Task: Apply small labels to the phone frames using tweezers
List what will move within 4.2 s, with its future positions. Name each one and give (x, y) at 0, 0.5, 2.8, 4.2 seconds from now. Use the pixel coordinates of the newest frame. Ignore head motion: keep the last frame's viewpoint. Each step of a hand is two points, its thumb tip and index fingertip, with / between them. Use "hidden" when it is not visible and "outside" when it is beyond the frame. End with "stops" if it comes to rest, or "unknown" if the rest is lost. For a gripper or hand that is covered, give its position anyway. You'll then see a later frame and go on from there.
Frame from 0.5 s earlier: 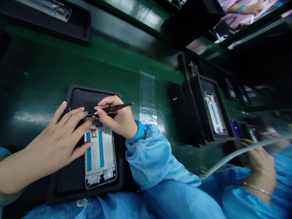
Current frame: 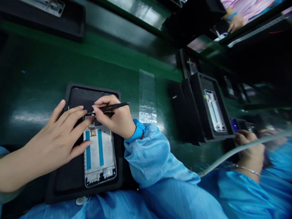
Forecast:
black tweezers: (109, 108) (110, 106) (170, 142) (172, 145)
left hand: (89, 140)/(93, 117) (89, 140)/(93, 118) (89, 177)/(99, 176) (139, 141)/(139, 138)
right hand: (96, 109)/(96, 105) (94, 109)/(94, 104) (163, 137)/(162, 137) (167, 138)/(163, 140)

